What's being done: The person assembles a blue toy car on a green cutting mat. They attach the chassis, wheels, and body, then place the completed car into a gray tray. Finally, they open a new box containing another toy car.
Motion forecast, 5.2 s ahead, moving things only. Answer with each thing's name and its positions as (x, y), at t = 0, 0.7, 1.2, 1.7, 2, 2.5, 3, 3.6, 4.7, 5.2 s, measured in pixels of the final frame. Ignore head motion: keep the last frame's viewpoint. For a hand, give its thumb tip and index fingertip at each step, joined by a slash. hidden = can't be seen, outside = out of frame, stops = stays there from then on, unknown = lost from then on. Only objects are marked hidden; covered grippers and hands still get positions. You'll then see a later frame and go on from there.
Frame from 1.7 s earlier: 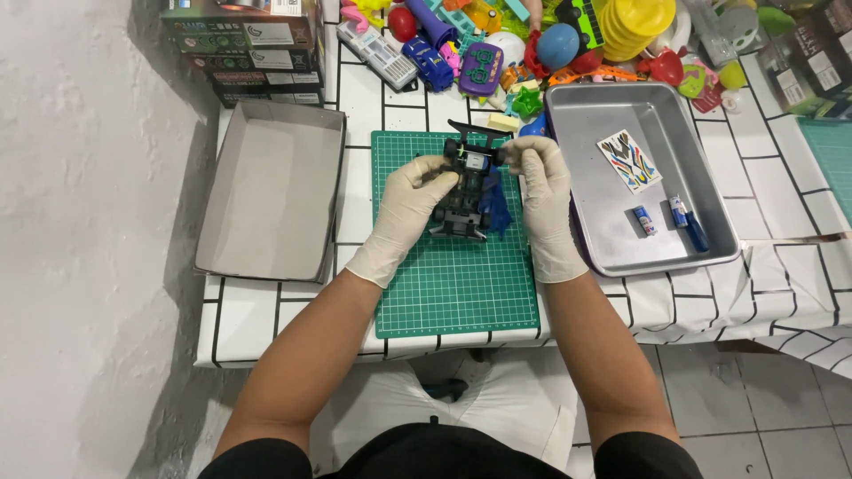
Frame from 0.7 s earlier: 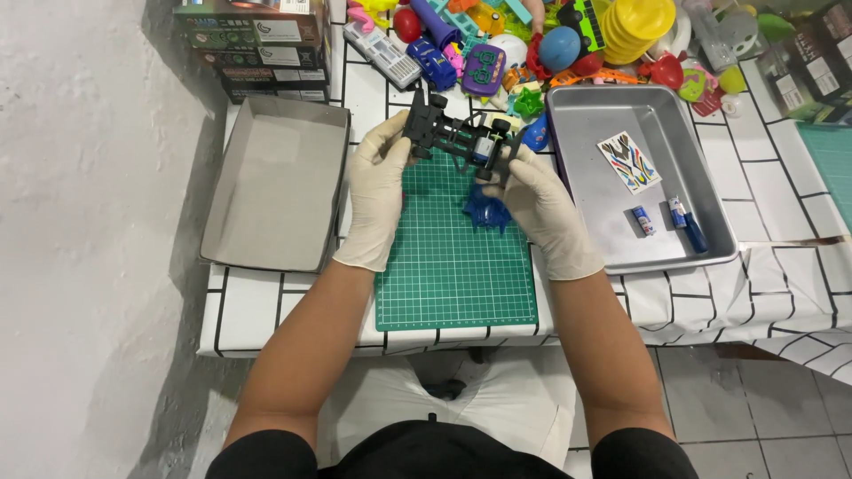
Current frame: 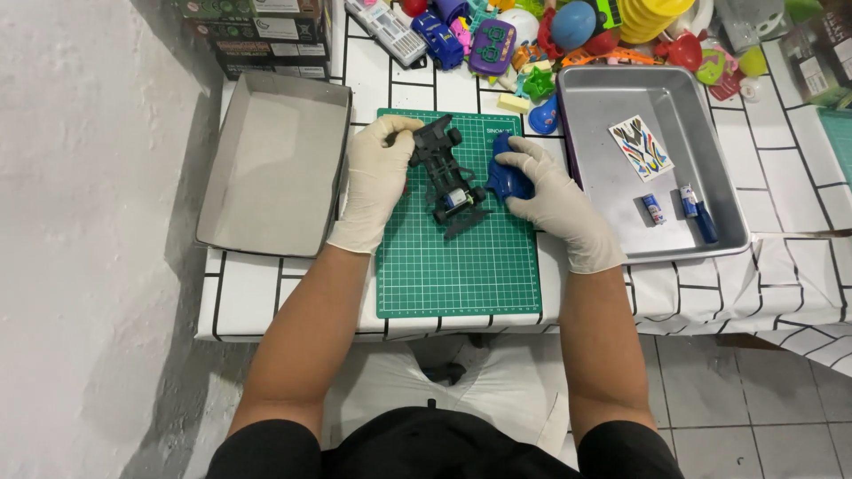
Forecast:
black toy car chassis: (447, 176) (463, 199) (456, 182) (459, 195) (459, 195) (459, 195) (459, 195) (456, 221) (455, 222) (454, 211)
blue toy car body shell: (507, 170) (496, 164) (482, 167) (486, 153) stops
small red roller: hidden hidden hidden hidden hidden hidden hidden (490, 164) (477, 174) (476, 162)
left hand: (408, 133)/(419, 123) (449, 153)/(458, 139) (452, 145)/(458, 132) (446, 143)/(456, 123) (401, 116)/(412, 87) (393, 114)/(400, 80) (419, 156)/(405, 78) (460, 207)/(459, 175) (458, 211)/(458, 178) (453, 195)/(435, 132)
right hand: (509, 205)/(495, 160) (506, 191)/(490, 158) (488, 185)/(481, 153) (488, 184)/(473, 170) (488, 180)/(470, 161) (414, 170)/(417, 162) (424, 164)/(430, 166) (493, 170)/(484, 155) (478, 180)/(474, 169) (484, 169)/(481, 160)

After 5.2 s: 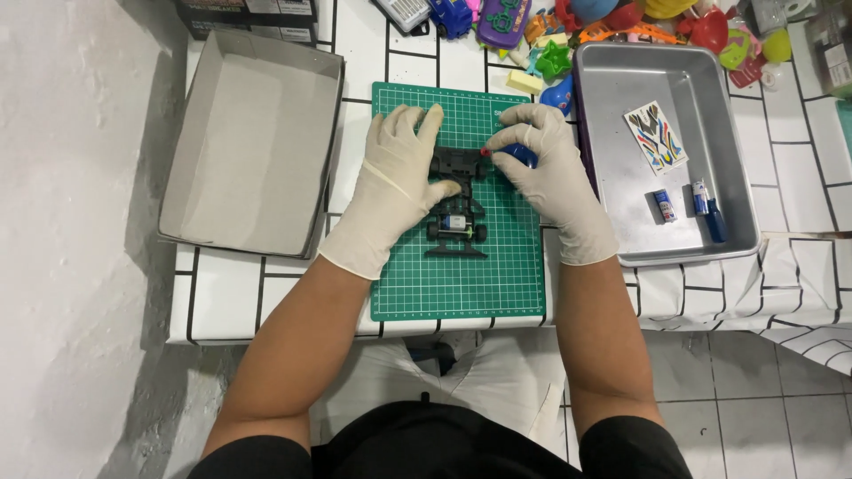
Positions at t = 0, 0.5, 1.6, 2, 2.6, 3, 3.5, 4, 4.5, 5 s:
black toy car chassis: (458, 205) (453, 185) (445, 195) (459, 195) (462, 209) (462, 209) (462, 209) (470, 216) stops
left hand: (456, 185)/(439, 114) (474, 254)/(470, 212) (459, 244)/(473, 232) (479, 249)/(459, 241) (480, 156)/(473, 150) (473, 154)/(467, 150) (471, 156)/(471, 156) (474, 179)/(467, 145) stops
right hand: (493, 160)/(490, 150) (472, 171)/(467, 167) (456, 156)/(461, 142) (528, 110)/(530, 106) (477, 157)/(478, 147) (470, 158)/(471, 144) (464, 160)/(467, 151) (496, 150)/(496, 141) (487, 159)/(487, 148) (488, 154)/(487, 144)

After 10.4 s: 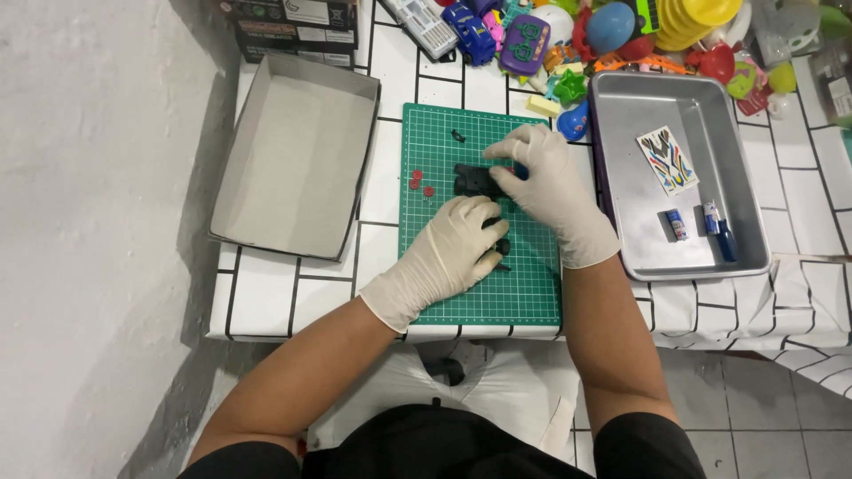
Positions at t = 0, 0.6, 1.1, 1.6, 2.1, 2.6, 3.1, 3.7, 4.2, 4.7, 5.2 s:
black toy car chassis: (479, 192) (487, 211) (482, 185) (482, 186) (481, 187) (479, 186) (458, 184) (470, 186) (481, 188) (486, 192) (487, 192)
small red roller: (429, 192) (450, 172) (468, 155) (458, 157) stops
left hand: (503, 253)/(505, 230) (504, 250)/(503, 227) (505, 245)/(511, 218) (504, 247)/(510, 220) (504, 246)/(509, 222) (508, 244)/(510, 218) (501, 241)/(503, 242) (499, 242)/(494, 253) (506, 244)/(519, 227) stops
right hand: (494, 169)/(490, 159) (431, 191)/(433, 181) (472, 165)/(462, 149) (461, 162)/(451, 149) (467, 166)/(461, 156) (472, 158)/(461, 145) (433, 199)/(428, 193) (430, 205)/(432, 201) (469, 154)/(470, 146) (463, 160)/(459, 153) (461, 159)/(459, 153)

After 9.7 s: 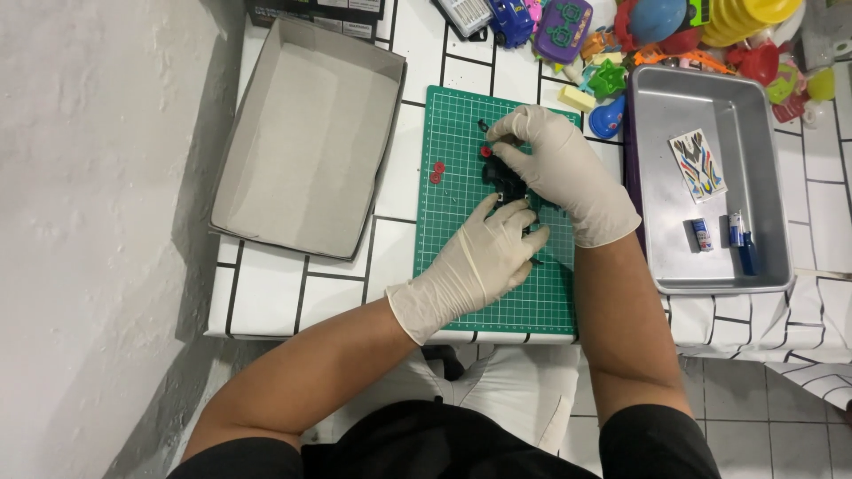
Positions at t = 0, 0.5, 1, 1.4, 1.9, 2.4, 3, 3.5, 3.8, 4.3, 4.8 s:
left hand: (529, 263)/(548, 231) (529, 261)/(547, 230) (528, 260)/(546, 231) (526, 261)/(540, 233) (527, 261)/(545, 232) (532, 257)/(551, 229) (527, 264)/(540, 235) (541, 257)/(556, 235) (542, 254)/(555, 232) (543, 246)/(552, 223) (543, 241)/(549, 217)
right hand: (499, 151)/(491, 140) (497, 156)/(493, 149) (512, 133)/(521, 121) (528, 124)/(529, 110) (508, 135)/(515, 122) (488, 145)/(487, 134) (523, 125)/(525, 119) (487, 152)/(485, 143) stops

